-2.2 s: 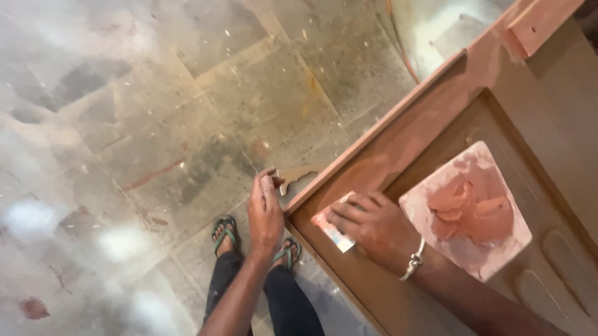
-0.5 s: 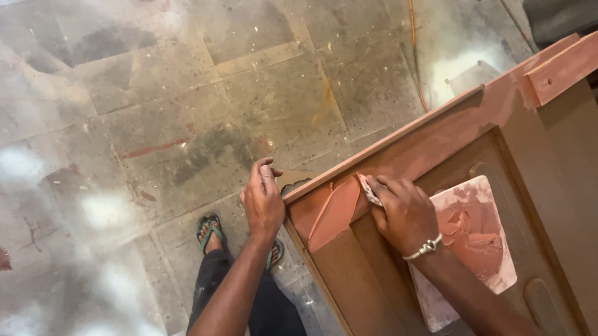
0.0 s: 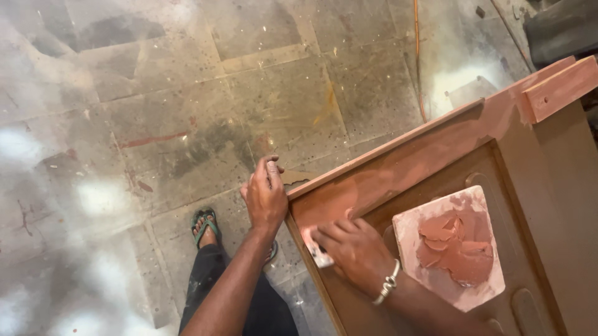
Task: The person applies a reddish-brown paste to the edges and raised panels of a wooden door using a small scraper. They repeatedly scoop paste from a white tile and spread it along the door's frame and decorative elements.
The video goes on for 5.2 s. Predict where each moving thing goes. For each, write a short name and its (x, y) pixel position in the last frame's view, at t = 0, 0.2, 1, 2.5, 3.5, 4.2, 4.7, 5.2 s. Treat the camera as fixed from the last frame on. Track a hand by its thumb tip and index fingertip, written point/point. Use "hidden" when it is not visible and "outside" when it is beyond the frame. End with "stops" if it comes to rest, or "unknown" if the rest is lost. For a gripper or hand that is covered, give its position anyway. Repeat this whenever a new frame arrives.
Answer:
small flat metal scraper: (320, 245) (346, 263) (341, 209) (336, 292) (355, 278) (457, 305) (465, 298) (449, 293)
left hand: (272, 165)/(276, 158) (270, 164)/(275, 159) (270, 164)/(276, 160) (278, 267)/(284, 253) (282, 308)/(285, 293) (329, 301)/(296, 282) (332, 306)/(302, 291) (335, 306)/(305, 289)
right hand: (330, 260)/(314, 233) (352, 260)/(334, 247) (342, 210)/(338, 195) (352, 305)/(339, 283) (377, 289)/(354, 272) (467, 318)/(460, 298) (466, 307)/(464, 296) (455, 303)/(449, 282)

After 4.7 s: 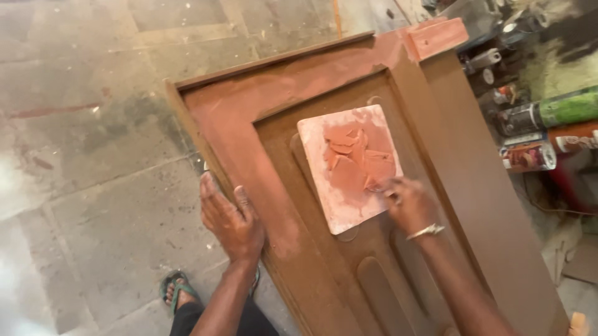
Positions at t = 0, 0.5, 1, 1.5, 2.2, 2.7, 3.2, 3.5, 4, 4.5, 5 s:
small flat metal scraper: (381, 189) (364, 181) (365, 199) (365, 171) (334, 232) (319, 289) (313, 307) (313, 275) (303, 260) outside outside
left hand: (240, 186)/(205, 172) (241, 184)/(208, 168) (238, 181)/(207, 167) (231, 180)/(205, 167) (222, 195)/(209, 177) (244, 273)/(241, 253) (245, 280)/(241, 261) (257, 285)/(250, 264) (259, 306)/(252, 285) (302, 317)/(274, 294) outside/(292, 328)
right hand: (383, 196)/(380, 188) (370, 191)/(361, 170) (371, 201)/(364, 185) (374, 188)/(357, 166) (355, 237)/(324, 229) (328, 282)/(306, 275) (325, 303)/(310, 300) (334, 282)/(305, 284) (317, 263)/(297, 253) outside outside

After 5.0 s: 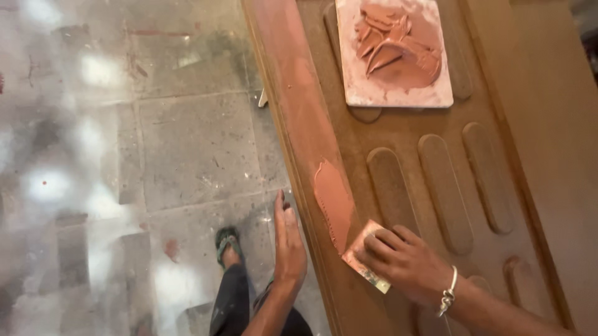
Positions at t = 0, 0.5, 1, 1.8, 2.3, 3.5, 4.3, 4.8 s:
small flat metal scraper: (368, 257) (341, 258) (360, 267) outside outside outside outside (453, 235)
left hand: (288, 205)/(280, 187) (303, 233)/(298, 211) (299, 250)/(292, 227) (323, 293)/(312, 267) (319, 319)/(308, 292) outside outside/(331, 331) (346, 238)/(322, 209)
right hand: (374, 255)/(350, 241) (359, 262)/(335, 250) (382, 292)/(356, 278) outside outside outside outside (461, 244)/(449, 224)

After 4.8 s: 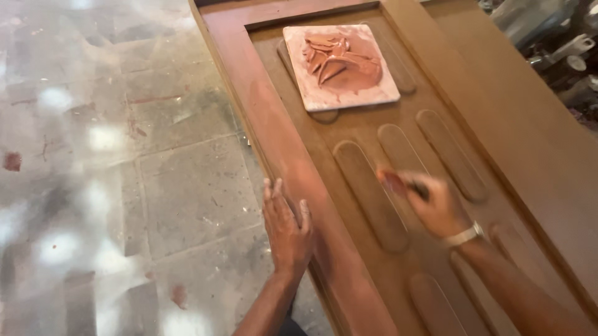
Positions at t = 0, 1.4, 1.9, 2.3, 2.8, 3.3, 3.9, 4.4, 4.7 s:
small flat metal scraper: (397, 183) (352, 63) (319, 62) (341, 81) (345, 96) (421, 335) outside outside outside
left hand: (303, 202)/(277, 180) (274, 158)/(253, 137) (273, 158)/(252, 135) (273, 159)/(253, 135) (271, 159)/(249, 136) (303, 242)/(285, 221) outside outside outside
right hand: (406, 189)/(392, 174) (355, 73)/(350, 67) (323, 57)/(326, 57) (350, 87)/(340, 74) (353, 96)/(343, 88) outside/(402, 324) outside outside outside

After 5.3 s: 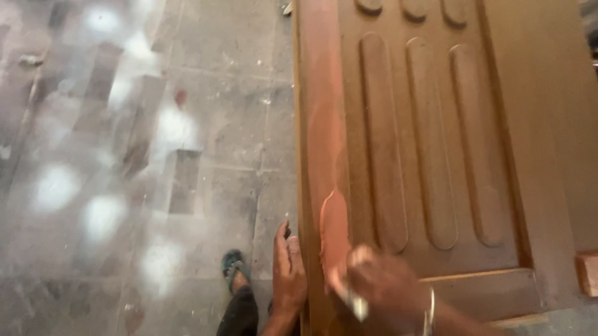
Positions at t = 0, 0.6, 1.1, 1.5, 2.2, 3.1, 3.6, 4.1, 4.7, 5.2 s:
small flat metal scraper: (349, 285) (354, 308) (364, 313) (362, 218) (361, 264) (405, 306) (406, 314) (416, 325) (375, 313) (400, 319)
left hand: (291, 234)/(286, 218) (293, 261)/(289, 240) (297, 275)/(300, 257) (312, 272)/(309, 257) (310, 286)/(312, 266) outside/(331, 300) outside/(334, 309) outside/(338, 315) outside/(340, 309) outside/(335, 307)
right hand: (357, 267)/(336, 250) (362, 315)/(340, 302) (378, 312)/(347, 306) (381, 222)/(360, 211) (378, 264)/(358, 262) (405, 301)/(393, 303) (406, 305)/(393, 312) (422, 318)/(403, 321) (387, 313)/(366, 309) (408, 319)/(392, 318)

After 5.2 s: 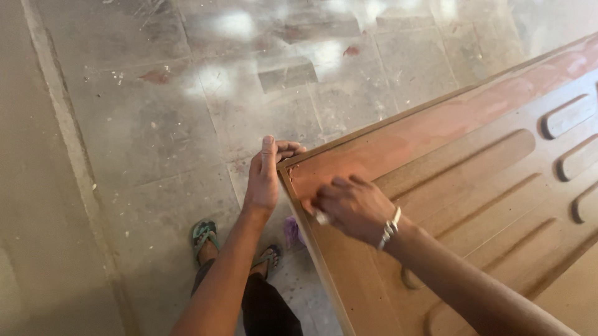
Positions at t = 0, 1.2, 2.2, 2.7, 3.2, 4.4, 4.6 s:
small flat metal scraper: (317, 211) (348, 220) (343, 266) (370, 259) (339, 216) (369, 271) (387, 321)
left hand: (267, 138)/(298, 150) (270, 132)/(298, 140) (264, 131)/(293, 142) (285, 163)/(283, 144) (308, 246)/(304, 217) (330, 305)/(324, 270) (327, 303)/(323, 269)
right hand: (322, 216)/(314, 203) (348, 217)/(345, 210) (352, 268)/(343, 261) (381, 278)/(356, 262) (347, 220)/(342, 211) (383, 276)/(371, 261) (389, 324)/(382, 314)

